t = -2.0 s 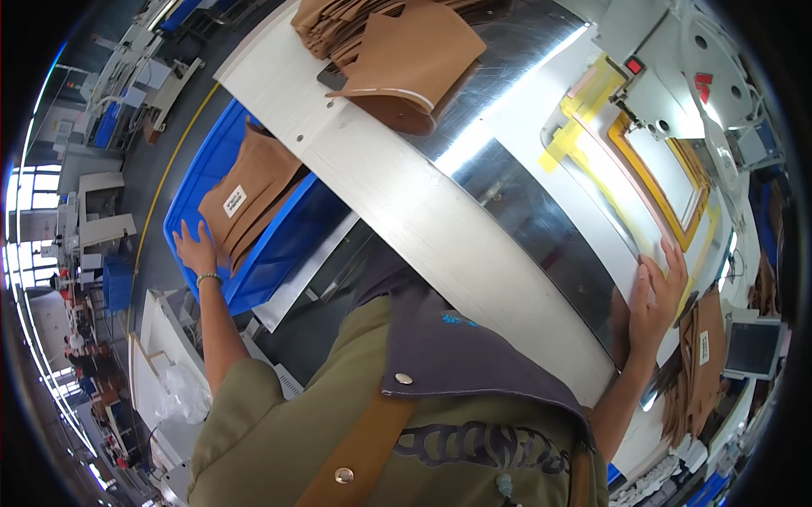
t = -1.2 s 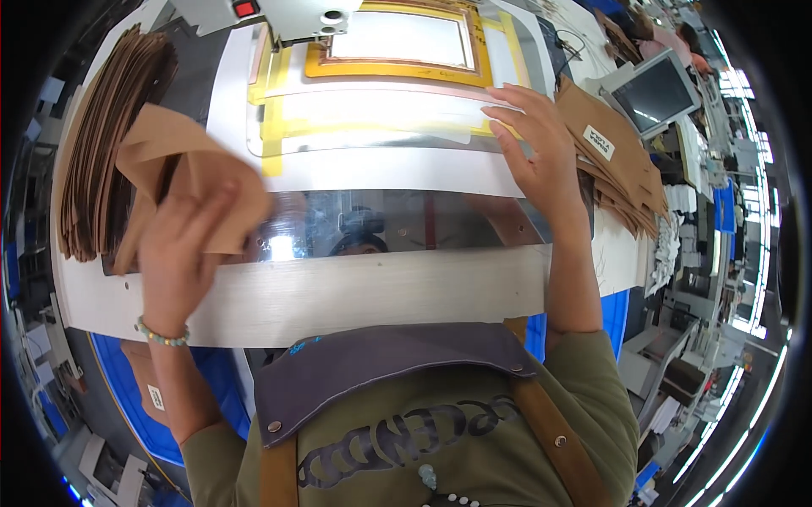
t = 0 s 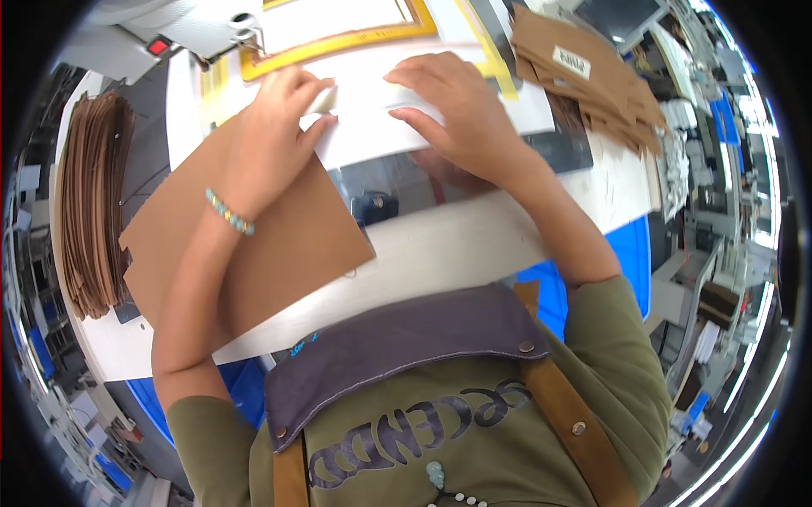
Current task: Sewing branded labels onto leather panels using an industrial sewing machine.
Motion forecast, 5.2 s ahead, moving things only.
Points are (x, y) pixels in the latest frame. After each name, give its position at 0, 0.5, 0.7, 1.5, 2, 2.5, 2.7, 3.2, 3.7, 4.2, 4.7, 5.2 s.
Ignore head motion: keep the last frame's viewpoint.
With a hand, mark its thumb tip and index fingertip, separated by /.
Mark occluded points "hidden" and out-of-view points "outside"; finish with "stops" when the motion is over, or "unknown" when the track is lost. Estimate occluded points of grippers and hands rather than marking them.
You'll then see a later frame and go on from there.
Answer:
white backing strip: (362, 99) (309, 66) (315, 60) (322, 61) (336, 65) (329, 64) (328, 65) (349, 85) (350, 71) (419, 35) (287, 46) (339, 25)
left hand: (323, 114)/(323, 83) (299, 66)/(302, 56) (301, 66)/(306, 51) (309, 71)/(326, 48) (302, 71)/(314, 43) (289, 75)/(303, 48) (284, 75)/(299, 48) (307, 71)/(313, 60) (301, 92)/(300, 85) (257, 111)/(256, 99) (263, 131)/(256, 83) (268, 122)/(252, 75)
right hand: (402, 118)/(398, 92) (474, 294)/(465, 275) (448, 296)/(438, 275) (451, 269)/(438, 258) (464, 266)/(456, 256) (462, 268)/(455, 256) (462, 268)/(456, 256) (498, 195)/(479, 160) (413, 68)/(399, 58) (373, 18)/(373, 20) (304, 50)/(296, 44) (381, 3)/(381, 2)

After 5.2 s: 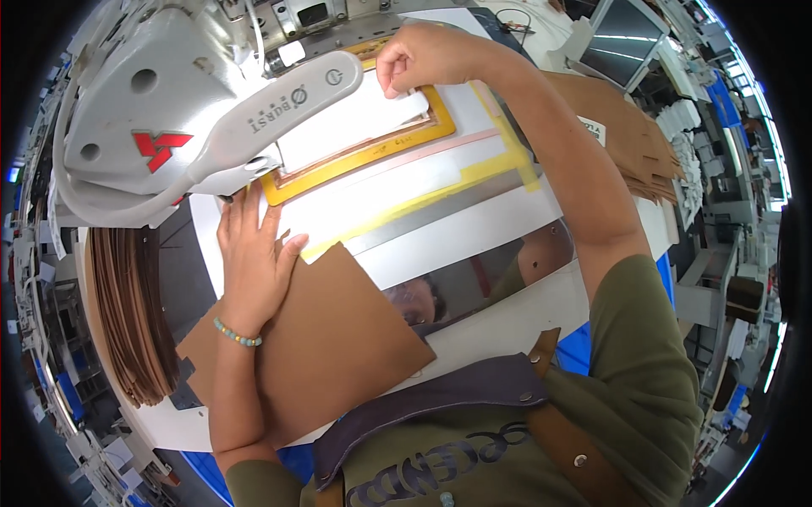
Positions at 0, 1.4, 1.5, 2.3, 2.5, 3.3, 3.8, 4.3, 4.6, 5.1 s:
large brown leather panel: (311, 342) (311, 342) (305, 345) (222, 310) (161, 297) (193, 253) (324, 145) (360, 120) stops
left hand: (301, 236)/(277, 187) (295, 232)/(277, 187) (277, 257)/(260, 208) (126, 336)/(123, 334) (109, 284)/(85, 270) (210, 347)/(184, 317) (266, 254)/(247, 203) (264, 250)/(245, 204) (256, 252)/(241, 208) (248, 243)/(240, 200)
right hand: (390, 98)/(390, 94) (412, 95)/(418, 99) (403, 88)/(401, 89) (297, 244)/(285, 234) (283, 241)/(265, 231) (300, 231)/(299, 231) (447, 157)/(445, 159) (484, 142)/(477, 116) (472, 165)/(468, 123) (501, 88)/(490, 74)

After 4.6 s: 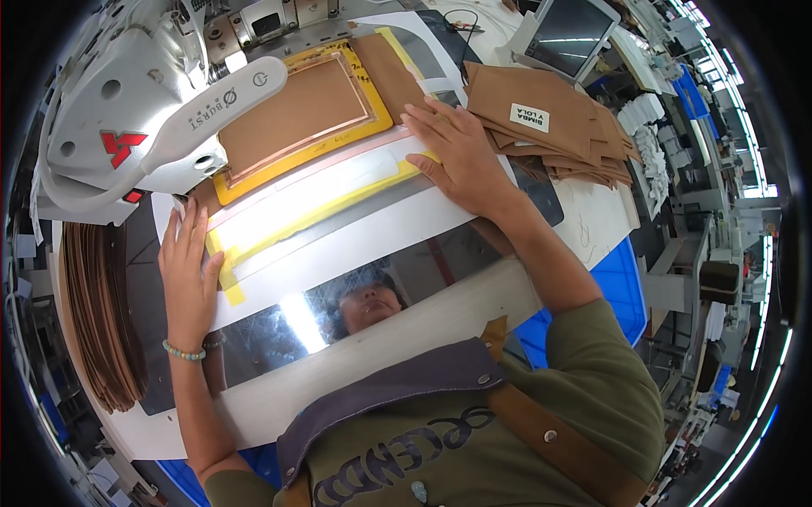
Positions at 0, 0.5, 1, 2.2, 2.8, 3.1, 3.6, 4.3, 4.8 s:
large brown leather panel: (304, 120) (305, 120) (292, 102) (272, 100) stops
white backing strip: (291, 129) (291, 129) (291, 129) (365, 159) (322, 222) (319, 230) (345, 241) (280, 134) (264, 154)
left hand: (214, 253)/(200, 211) (206, 244)/(200, 204) (186, 189)/(185, 179) (284, 213)/(346, 204) (306, 235)/(304, 202) (318, 240)/(312, 210) (300, 247)/(295, 198) (238, 240)/(219, 208) (255, 236)/(228, 200)
right hand: (413, 160)/(409, 120) (446, 86)/(435, 74) (387, 73)/(375, 53) (408, 129)/(394, 116) (415, 226)/(394, 211) (335, 253)/(305, 230) (325, 252)/(315, 252) (307, 112)/(309, 109) (277, 157)/(273, 149)

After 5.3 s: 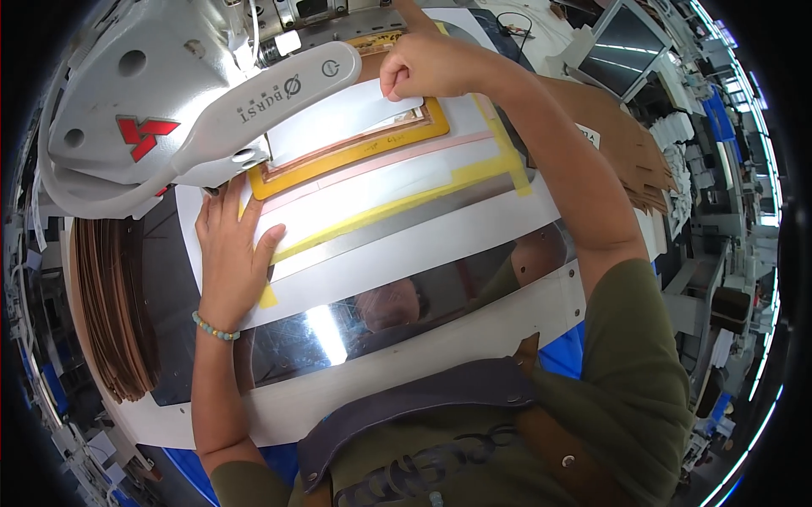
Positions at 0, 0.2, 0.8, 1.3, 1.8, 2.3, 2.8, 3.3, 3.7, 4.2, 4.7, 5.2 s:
large brown leather panel: (374, 63) (374, 63) (374, 63) (374, 63) (374, 63) (374, 63) (374, 63) (374, 63) (368, 68) (356, 69) (335, 110) (337, 111)
white backing strip: (343, 127) (342, 126) (343, 125) (342, 127) (343, 117) (326, 117) (338, 119) (338, 119) (338, 119) (338, 119) hidden hidden
left hand: (276, 226)/(256, 187) (276, 227)/(257, 189) (275, 225)/(257, 186) (276, 225)/(258, 187) (277, 221)/(260, 182) (282, 215)/(263, 177) (249, 203)/(245, 168) (264, 222)/(253, 181) (221, 201)/(220, 185) (204, 175)/(203, 171) (206, 219)/(207, 201) (251, 241)/(240, 197)
right hand: (393, 96)/(391, 95) (402, 103)/(396, 102) (405, 105)/(397, 102) (414, 113)/(411, 111) (387, 70)/(384, 79) (320, 121)/(309, 128) (439, 104)/(424, 92) (471, 133)/(457, 125) (472, 95)/(462, 79) (449, 64)/(443, 61) (473, 118)/(468, 116) (468, 169)/(469, 126)

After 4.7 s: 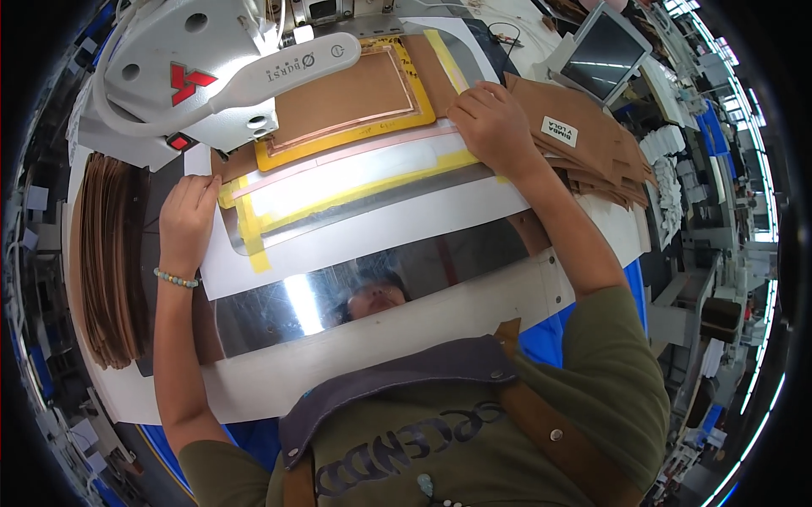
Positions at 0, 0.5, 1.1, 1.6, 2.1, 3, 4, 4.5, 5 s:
large brown leather panel: (336, 101) (337, 102) (336, 104) (337, 105) (338, 106) (441, 88) stops
small brown leather piece with brand label: (560, 125) (560, 125) (560, 125) (560, 125) (560, 125) (560, 125) (549, 127) (534, 101) (352, 93)
left hand: (210, 193)/(213, 176) (250, 216)/(244, 174) (242, 207)/(225, 168) (247, 208)/(231, 178) (253, 215)/(239, 178) (223, 223)/(217, 190) (66, 405)/(69, 414) unknown
right hand: (460, 115)/(456, 113) (454, 161)/(457, 122) (464, 148)/(459, 116) (467, 150)/(462, 116) (465, 153)/(459, 119) (466, 146)/(470, 113) (552, 131)/(557, 130) (543, 101)/(541, 89) (356, 77)/(350, 77)

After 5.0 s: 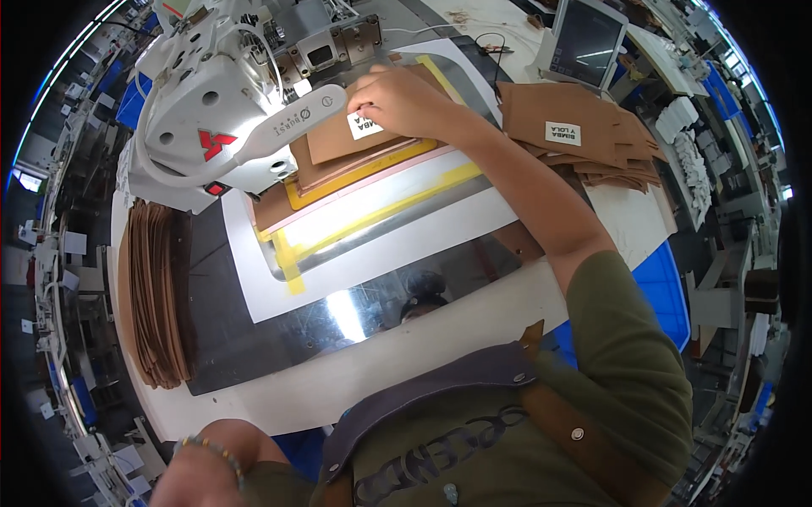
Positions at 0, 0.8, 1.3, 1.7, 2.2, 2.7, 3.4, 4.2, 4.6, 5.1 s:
small brown leather piece with brand label: (360, 127) (337, 145) (349, 140) (350, 143) (348, 140) (345, 136) (354, 149) (368, 193) (373, 188) (373, 188)
left hand: outside (286, 183)/(296, 157) (270, 185)/(277, 168) (273, 189)/(268, 175) (273, 191)/(269, 166) (277, 180)/(273, 160) (270, 183)/(266, 169) (287, 237)/(291, 222) (334, 232)/(343, 203) (347, 231)/(350, 194)
right hand: (361, 112)/(356, 113) (336, 139)/(331, 141) (324, 180)/(312, 185) (333, 173)/(311, 184) (333, 175)/(314, 180) (333, 169)/(310, 177) (324, 161)/(308, 159) (342, 192)/(331, 192) (440, 144)/(421, 133) (437, 165)/(413, 150)

